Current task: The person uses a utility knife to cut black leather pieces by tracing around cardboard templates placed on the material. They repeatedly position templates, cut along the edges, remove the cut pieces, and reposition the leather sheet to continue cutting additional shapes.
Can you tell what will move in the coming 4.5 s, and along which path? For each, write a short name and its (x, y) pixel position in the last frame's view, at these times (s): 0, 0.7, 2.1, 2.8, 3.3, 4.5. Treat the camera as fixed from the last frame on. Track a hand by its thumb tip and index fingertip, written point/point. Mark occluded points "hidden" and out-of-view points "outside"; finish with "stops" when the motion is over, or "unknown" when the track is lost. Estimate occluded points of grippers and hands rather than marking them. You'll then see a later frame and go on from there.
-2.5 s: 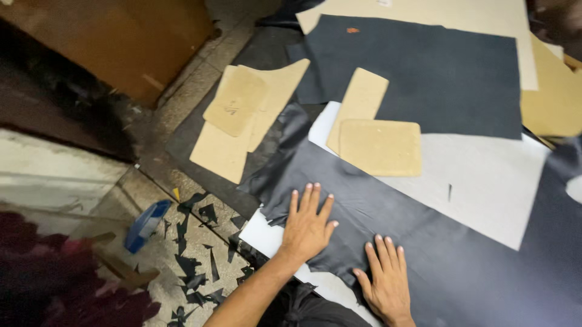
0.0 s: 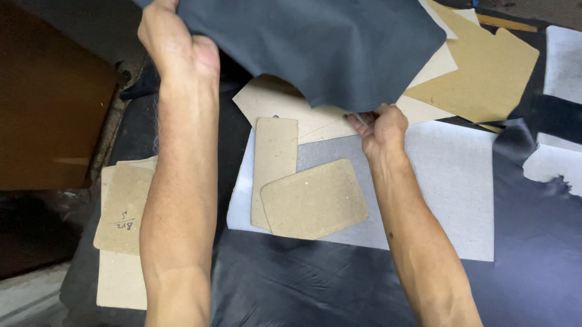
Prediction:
long cardboard template with hole: (364, 116) (461, 99) hidden outside (486, 319) (486, 298)
dark grey cut leather panel: (309, 41) (312, 85) hidden (355, 171) (355, 171) hidden
left hand: outside (198, 92)/(191, 84) outside outside outside (347, 305)/(337, 291)
right hand: (374, 109)/(368, 102) (459, 106)/(459, 94) unknown

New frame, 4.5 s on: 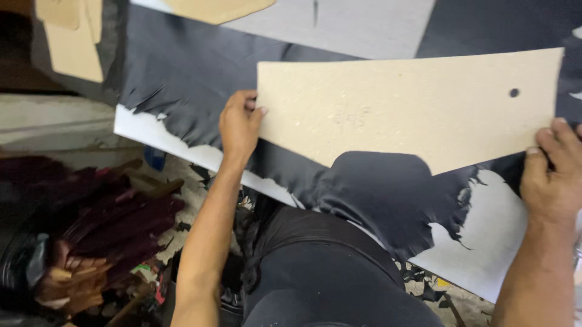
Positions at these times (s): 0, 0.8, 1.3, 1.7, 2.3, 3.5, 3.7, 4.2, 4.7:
large black leather hide: (350, 177) (350, 177) (262, 103) (262, 105) (258, 110) (196, 81) (283, 169) stops
long cardboard template with hole: (400, 109) (388, 117) (388, 117) (388, 117) (388, 117) (388, 117) (388, 117) (286, 166) (290, 181)
left hand: (263, 108)/(255, 93) (185, 93)/(170, 79) (152, 52)/(145, 59) (138, 54)/(128, 64) (146, 58)/(135, 68) unknown
right hand: (536, 151)/(541, 134) (503, 198)/(515, 190) (314, 211)/(323, 198) (324, 212)/(328, 200) (328, 213)/(323, 199) (247, 194)/(247, 181) (346, 158)/(360, 143) (411, 199)/(418, 191) (457, 223)/(459, 212)

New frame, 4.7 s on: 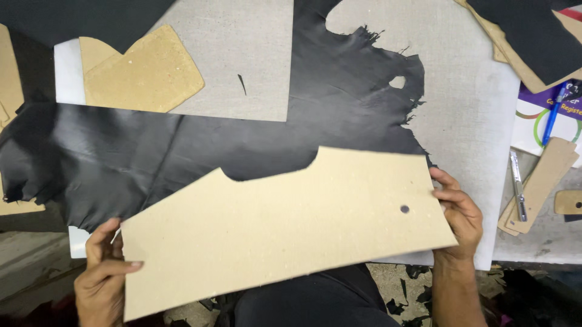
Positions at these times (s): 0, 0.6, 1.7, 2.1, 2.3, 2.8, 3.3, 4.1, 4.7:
long cardboard template with hole: (286, 227) (281, 163) (282, 160) (283, 160) (284, 161) (291, 153) (296, 146) (365, 135) (314, 148)
left hand: (136, 267)/(135, 271) (189, 195)/(164, 172) (195, 201)/(159, 177) (195, 202)/(160, 177) (199, 201)/(163, 174) (206, 193)/(171, 172) (195, 217)/(182, 201) (342, 287)/(351, 259) (195, 252)/(195, 240)
right hand: (440, 205)/(438, 195) (387, 175)/(400, 156) (405, 189)/(412, 176) (376, 200)/(382, 186) (379, 197)/(385, 182) (378, 174)/(395, 172) (364, 165)/(407, 139) (358, 159)/(390, 116) (374, 168)/(407, 123)

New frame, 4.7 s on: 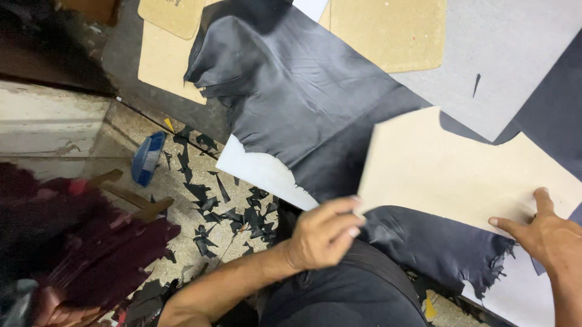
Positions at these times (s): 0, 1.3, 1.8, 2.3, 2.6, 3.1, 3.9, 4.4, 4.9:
long cardboard template with hole: (464, 177) (444, 173) (447, 168) (430, 166) (443, 172) (445, 178) (440, 176) (393, 173) (438, 176)
left hand: (355, 229)/(359, 218) (327, 187)/(327, 162) (332, 183)/(325, 158) (360, 163)/(330, 133) (367, 175)/(339, 116) (353, 170)/(327, 116) (356, 173)/(327, 119) (355, 175)/(323, 120) (361, 175)/(333, 118)
right hand: (491, 220)/(546, 195) (480, 223)/(525, 207) (476, 216)/(521, 205) (552, 270)/(563, 261) (501, 259)/(510, 249) (514, 289)/(523, 283) outside (524, 268)/(531, 263) (509, 247)/(517, 243)

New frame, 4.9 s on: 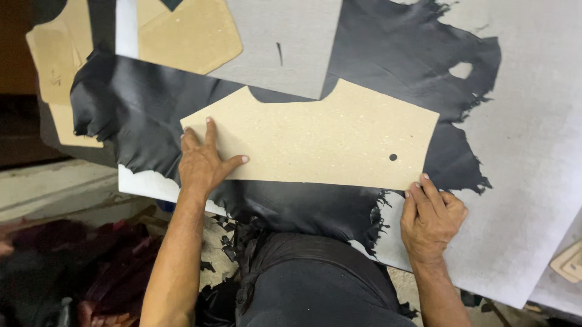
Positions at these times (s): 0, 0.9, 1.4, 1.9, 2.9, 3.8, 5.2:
long cardboard template with hole: (309, 141) (306, 138) (293, 144) stops
silver utility knife: hidden hidden outside (435, 117) (234, 91) (256, 106) (331, 95)
left hand: (250, 161)/(207, 120) (254, 154)/(207, 117) (252, 156)/(220, 109) (266, 154)/(233, 108) (269, 163)/(245, 117) (265, 156)/(256, 99) (262, 158)/(254, 102)
right hand: (411, 191)/(414, 185) (409, 187)/(413, 180) (581, 231)/outside (426, 134)/(428, 113) (288, 95)/(264, 85) (297, 126)/(286, 108) (375, 111)/(352, 102)

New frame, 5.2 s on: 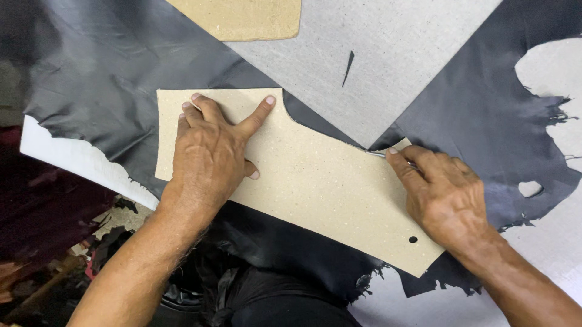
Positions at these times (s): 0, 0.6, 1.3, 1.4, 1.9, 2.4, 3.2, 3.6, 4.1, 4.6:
silver utility knife: (391, 156) (450, 133) (428, 143) (423, 143) (457, 194) (461, 224) (449, 300) (369, 288) (193, 138) (187, 127)
left hand: (258, 172)/(274, 97) (259, 169)/(274, 98) (394, 242)/(421, 188) (390, 241)/(416, 185) (384, 240)/(412, 185) (393, 246)/(439, 208) (403, 251)/(446, 212) (399, 248)/(437, 208) (230, 89)/(243, 91) (251, 89)/(272, 103)
right hand: (415, 175)/(395, 154) (455, 151)/(418, 136) (450, 165)/(440, 140) (439, 166)/(432, 143) (472, 225)/(470, 197) (448, 238)/(464, 222) outside/(446, 306) (373, 322)/(375, 295) (192, 162)/(201, 140) (186, 136)/(193, 111)

